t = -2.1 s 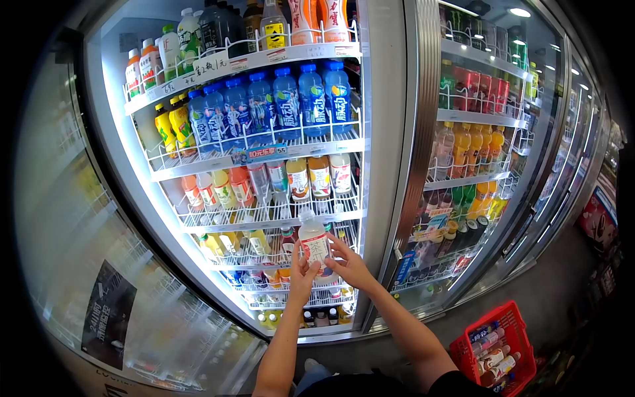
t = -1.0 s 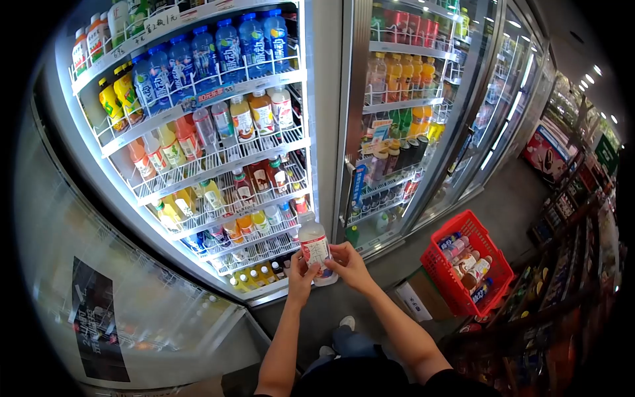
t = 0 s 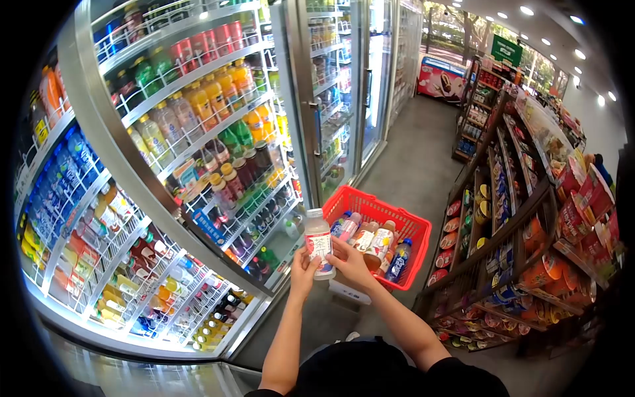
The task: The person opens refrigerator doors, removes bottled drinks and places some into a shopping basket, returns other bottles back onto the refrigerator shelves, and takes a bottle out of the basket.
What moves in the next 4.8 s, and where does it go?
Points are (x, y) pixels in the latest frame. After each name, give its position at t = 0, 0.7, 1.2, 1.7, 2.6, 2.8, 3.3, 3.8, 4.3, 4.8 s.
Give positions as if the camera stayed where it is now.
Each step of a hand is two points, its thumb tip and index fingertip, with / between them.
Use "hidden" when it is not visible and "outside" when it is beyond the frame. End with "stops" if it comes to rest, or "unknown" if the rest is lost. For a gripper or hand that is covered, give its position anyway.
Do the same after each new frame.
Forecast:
clear bottle with white and red label: (319, 244) (348, 226) (346, 225) (339, 221) stops
left hand: (317, 258)/(309, 247) (346, 232)/(341, 222) (341, 222)/(339, 216) (331, 218)/(329, 218) (286, 238)/(285, 232) (263, 274)/(261, 267) (227, 295)/(225, 290) (178, 237)/(178, 238) (170, 228)/(183, 243) (188, 235)/(183, 233)
right hand: (326, 258)/(329, 236) (355, 233)/(359, 223) (346, 222)/(353, 219) (335, 218)/(350, 216) (317, 224)/(311, 221) (295, 245)/(287, 243) (250, 269)/(244, 271) (225, 234)/(220, 236) (216, 239)/(213, 243) (235, 243)/(230, 245)

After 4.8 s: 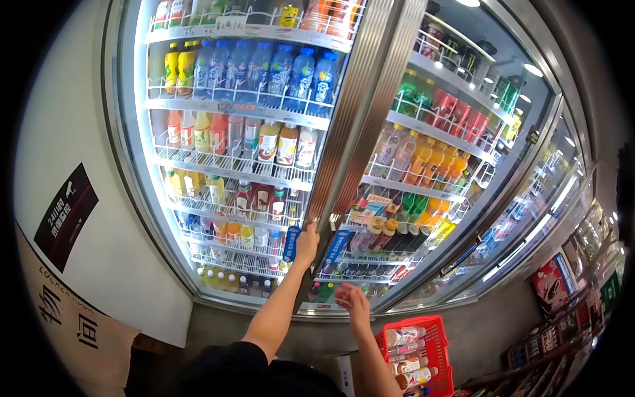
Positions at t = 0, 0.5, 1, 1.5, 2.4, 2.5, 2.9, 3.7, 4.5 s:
glass refrigerator door: (233, 159) (222, 186) (192, 257) (174, 268) (72, 228) (63, 229) (82, 234) stops
left hand: (316, 236)/(313, 229) (299, 276)/(298, 297) (246, 352)/(256, 361) (271, 328)/(278, 326) (171, 362)/(166, 354) (157, 365)/(150, 356) (169, 293)/(171, 288) (160, 258)/(163, 256) (158, 202)/(166, 202)
right hand: (353, 291)/(345, 285) (354, 319)/(342, 314) (327, 351)/(313, 345) (319, 352)/(305, 346) (262, 334)/(250, 328) (255, 328)/(243, 323) (231, 300)/(223, 297) (203, 246)/(198, 247) (195, 205)/(191, 206)

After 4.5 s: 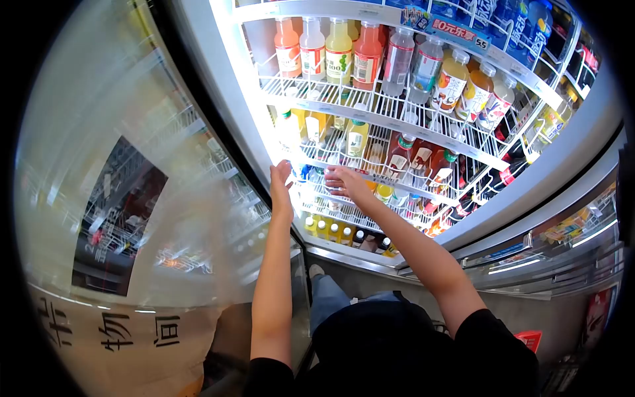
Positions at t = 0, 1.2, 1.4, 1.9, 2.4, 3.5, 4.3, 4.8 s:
yellow tea bottle with green neck band: (289, 127) (289, 128) (290, 124) (294, 126) (319, 164) (416, 266) (447, 333) (485, 352)
left hand: (271, 166)/(282, 161) (273, 128)/(281, 119) (275, 128)/(281, 120) (285, 139)/(284, 130) (313, 171)/(304, 155) (416, 277)/(413, 255) (450, 347)/(455, 330) (493, 363)/(497, 349)
right hand: (337, 170)/(327, 170) (296, 138)/(295, 125) (295, 141)/(295, 126) (305, 142)/(307, 121) (331, 173)/(332, 154) (432, 297)/(442, 262) (455, 365)/(476, 340) (492, 379)/(508, 361)

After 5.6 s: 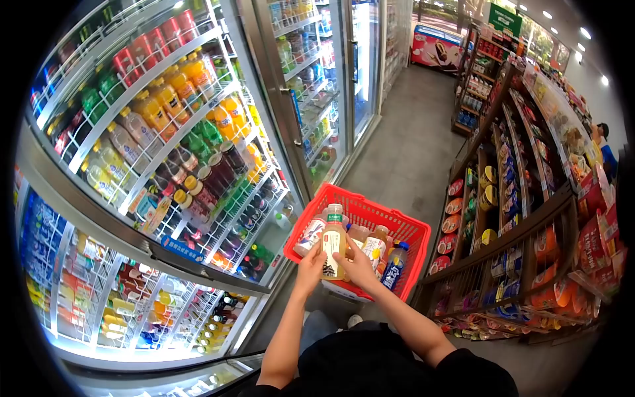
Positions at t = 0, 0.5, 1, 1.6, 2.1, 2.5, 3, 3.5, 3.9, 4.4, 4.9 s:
glass refrigerator door: (159, 382) (159, 382) (159, 382) (159, 382) (159, 382) (159, 382) (159, 382) (74, 321) (98, 364) hidden hidden
left hand: (325, 253)/(323, 240) (326, 237)/(326, 227) (331, 239)/(329, 228) (268, 260)/(271, 254) (182, 294)/(179, 291) (137, 266)/(155, 272) (139, 266)/(150, 280) (156, 301)/(170, 315) (177, 351)/(196, 361) outside outside
right hand: (336, 255)/(346, 234) (333, 241)/(342, 233) (343, 239)/(349, 237) (296, 249)/(291, 242) (208, 274)/(203, 272) (181, 265)/(178, 265) (189, 283)/(185, 284) (200, 291)/(194, 291) (216, 319)/(210, 320) (219, 374)/(214, 376) (213, 384)/(208, 385)

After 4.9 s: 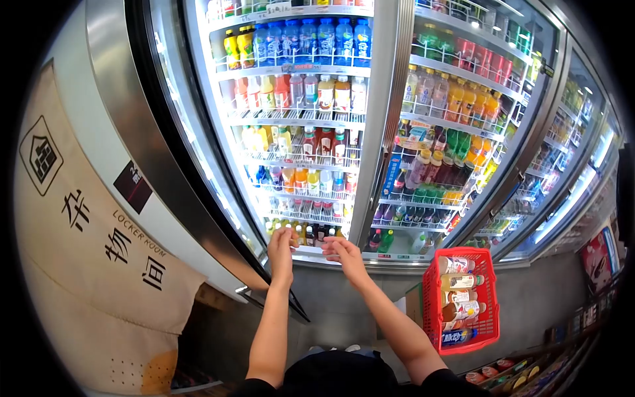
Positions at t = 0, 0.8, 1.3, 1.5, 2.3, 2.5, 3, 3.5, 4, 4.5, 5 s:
red-brown tea bottle with green neck band: (309, 143) (309, 143) (309, 143) (309, 143) (309, 143) (309, 143) (309, 143) (308, 144) (307, 140) (304, 144) (314, 164)
glass refrigerator door: (189, 164) (149, 181) (161, 204) stops
left hand: (287, 232)/(293, 231) (220, 254)/(218, 246) (239, 217)/(234, 212) (266, 187)/(270, 185) (286, 171)/(290, 175) (290, 158)/(294, 162) (293, 139)/(297, 142) (299, 138)/(306, 141) (301, 143)/(301, 140) (301, 150)/(295, 143) (310, 160)/(306, 158)
right hand: (335, 243)/(325, 239) (294, 252)/(287, 249) (295, 225)/(288, 224) (304, 201)/(298, 200) (329, 172)/(323, 173) (329, 166)/(324, 167) (316, 145)/(317, 141) (316, 148)/(316, 139) (315, 150)/(314, 138) (315, 152)/(312, 141) (319, 170)/(324, 155)

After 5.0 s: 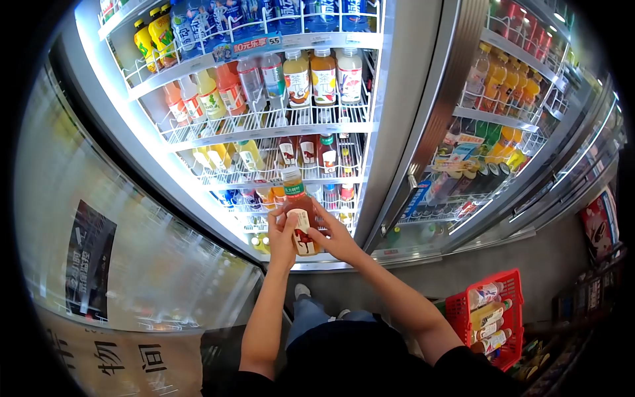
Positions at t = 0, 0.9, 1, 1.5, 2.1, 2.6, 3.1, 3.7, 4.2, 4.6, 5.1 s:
red-brown tea bottle with green neck band: (300, 216) (344, 288) (341, 298) (375, 335) (453, 344) (504, 356) (502, 365) (499, 362) (493, 363) stops
left hand: (292, 214)/(285, 206) (330, 298)/(331, 273) (327, 311)/(329, 284) (361, 350)/(368, 322) (444, 357)/(453, 332) (496, 365)/(507, 346) (496, 368)/(507, 355) (495, 366)/(499, 356) (511, 339)/(515, 334) (479, 315)/(484, 308) (397, 246)/(391, 234)
right hand: (309, 230)/(314, 199) (350, 306)/(363, 275) (347, 318)/(360, 288) (378, 352)/(395, 327) (454, 359)/(468, 341) (501, 368)/(509, 359) (502, 373)/(512, 366) (501, 367)/(505, 365) (524, 359)/(525, 351) (501, 321)/(497, 310) (451, 263)/(441, 255)

